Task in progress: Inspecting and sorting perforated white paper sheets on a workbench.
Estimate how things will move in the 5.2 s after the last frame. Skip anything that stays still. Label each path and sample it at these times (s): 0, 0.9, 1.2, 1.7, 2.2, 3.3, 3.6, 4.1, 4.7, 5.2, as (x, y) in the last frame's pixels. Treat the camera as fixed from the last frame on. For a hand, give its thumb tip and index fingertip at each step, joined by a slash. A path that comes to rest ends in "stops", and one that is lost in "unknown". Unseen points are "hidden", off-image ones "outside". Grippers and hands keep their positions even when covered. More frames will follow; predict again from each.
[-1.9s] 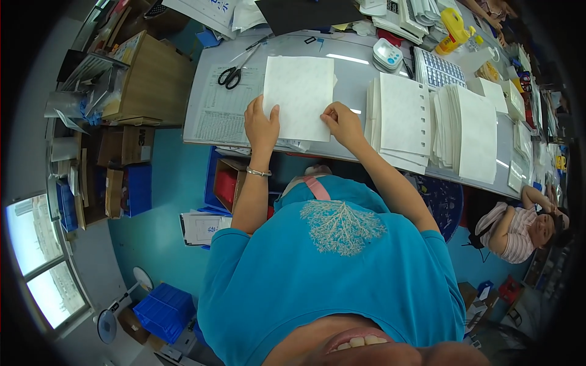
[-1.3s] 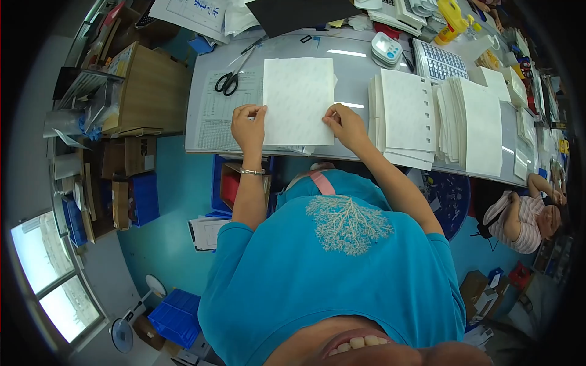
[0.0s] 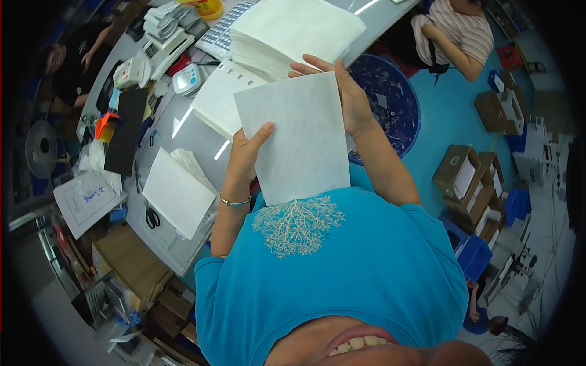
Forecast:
white perforated paper sheets: (296, 137) (380, 132) (379, 131) (369, 135) (387, 134) (365, 123) (364, 120) (353, 119) (358, 109) (361, 112)
left hand: (271, 122)/(272, 116) (356, 116)/(350, 116) (354, 112)/(349, 114) (349, 117)/(345, 118) (369, 116)/(361, 117) (351, 105)/(346, 105) (343, 126)/(337, 119) (345, 140)/(337, 134) (350, 131)/(341, 125) (346, 133)/(336, 124)
right hand: (342, 58)/(304, 59) (401, 95)/(390, 87) (415, 94)/(399, 88) (391, 108)/(382, 106) (399, 113)/(394, 105) (377, 136)/(372, 132) (380, 136)/(375, 129) (369, 145)/(365, 141) (376, 151)/(373, 146) (395, 145)/(381, 144)

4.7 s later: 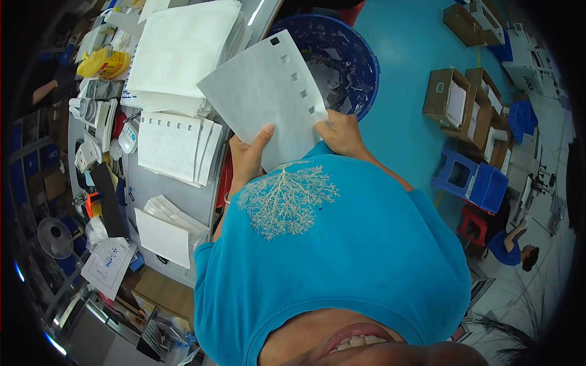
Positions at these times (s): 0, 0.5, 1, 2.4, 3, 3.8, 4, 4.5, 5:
white perforated paper sheets: (269, 98) (272, 100) (274, 101) (294, 109) (294, 114) (254, 145) (194, 166) (166, 143) (166, 143)
white perforated paper sheets: (162, 237) (162, 237) (162, 237) (162, 237) (162, 237) (162, 237) (162, 237) (162, 237) (171, 227)
left hand: (271, 124)/(266, 117) (269, 127)/(262, 117) (272, 128)/(265, 117) (283, 129)/(279, 121) (283, 131)/(280, 123) (256, 168)/(248, 161) (197, 187)/(189, 181) (159, 252)/(149, 263) (172, 252)/(166, 259)
right hand: (319, 125)/(316, 118) (338, 110)/(323, 114) (324, 131)/(314, 129) (330, 87)/(315, 88) (324, 76)/(313, 70) (303, 82)/(301, 71) (319, 67)/(316, 64) (271, 82)/(274, 80) (172, 235)/(159, 236)

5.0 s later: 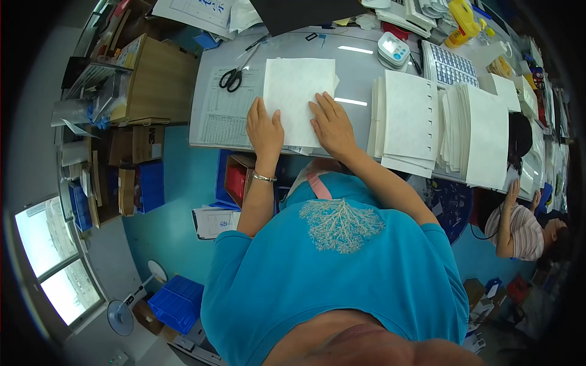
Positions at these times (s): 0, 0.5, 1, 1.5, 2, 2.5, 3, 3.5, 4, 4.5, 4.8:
white perforated paper sheets: (299, 102) (293, 102) (293, 96) (388, 158) (424, 212) (435, 223) (435, 223) (428, 217) (420, 220) stops
left hand: (276, 111)/(259, 100) (263, 111)/(254, 99) (259, 96)/(255, 100) (386, 144)/(383, 136) (439, 209)/(436, 200) (450, 220)/(448, 211) (447, 222)/(446, 212) (446, 208)/(439, 199) (435, 219)/(433, 209) (438, 209)/(433, 204) (438, 213)/(434, 207)
right hand: (316, 119)/(314, 102) (307, 118)/(304, 101) (337, 96)/(347, 79) (471, 145)/(444, 120) (468, 222)/(464, 213) (473, 243)/(474, 230) (473, 242)/(472, 234) (481, 238)/(478, 219) (462, 228)/(459, 219) (453, 232)/(452, 223) (449, 230)/(450, 226)

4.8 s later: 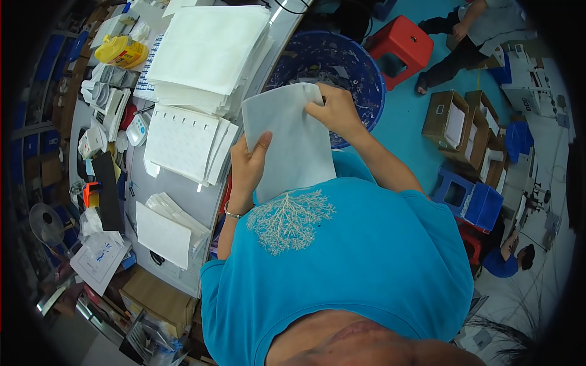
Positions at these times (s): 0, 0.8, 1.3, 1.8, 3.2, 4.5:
white perforated paper sheets: (289, 140) (292, 127) (291, 127) (291, 127) (312, 122) (326, 125)
left hand: (268, 134)/(268, 130) (270, 119)/(270, 115) (273, 120)/(274, 117) (273, 122)/(272, 119) (289, 113)/(288, 106) (304, 112)/(302, 107)
right hand: (309, 107)/(310, 99) (323, 116)/(318, 110) (324, 130)/(327, 120) (325, 143)/(323, 132) (341, 72)/(325, 67) (360, 77)/(357, 66)

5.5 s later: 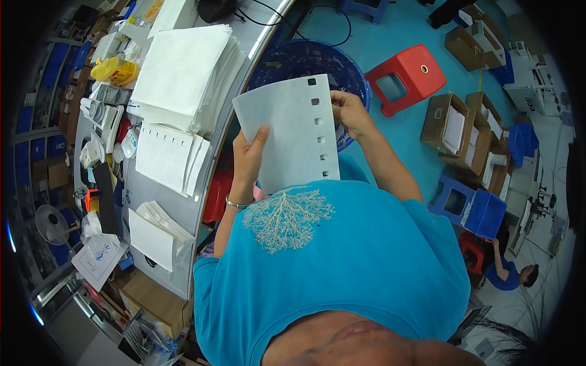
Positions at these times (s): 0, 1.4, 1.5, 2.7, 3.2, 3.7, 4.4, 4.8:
white perforated paper sheets: (289, 132) (282, 122) (284, 121) (269, 117) (201, 154) (160, 173) stops
left hand: (266, 127)/(266, 119) (283, 150)/(280, 143) (282, 150)/(280, 142) (272, 145)/(265, 136) (202, 176)/(191, 171) (172, 234)/(159, 236) (163, 257)/(159, 260) (160, 260)/(161, 262)
right hand: (320, 103)/(316, 96) (326, 126)/(320, 121) (327, 127)/(320, 123) (317, 103)/(314, 108) (317, 98)/(306, 95) (282, 115)/(281, 119) (167, 232)/(166, 227) (167, 233)/(167, 229)

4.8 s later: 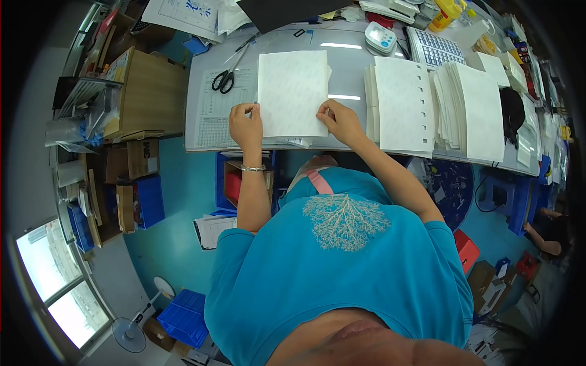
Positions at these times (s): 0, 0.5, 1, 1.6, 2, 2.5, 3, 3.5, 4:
left hand: (257, 106)/(253, 108) (260, 104)/(258, 107) (263, 111)/(251, 97) (263, 113)/(255, 100) (265, 115)/(255, 102) (263, 116)/(255, 107) (269, 119)/(257, 108) (271, 111)/(261, 109) (272, 113)/(259, 110)
right hand: (320, 116)/(323, 113) (320, 116)/(323, 113) (321, 109)/(326, 96) (325, 108)/(328, 96) (324, 109)/(328, 96) (327, 110)/(330, 98) (332, 109)/(336, 98) (334, 105)/(334, 101) (332, 105)/(332, 101)

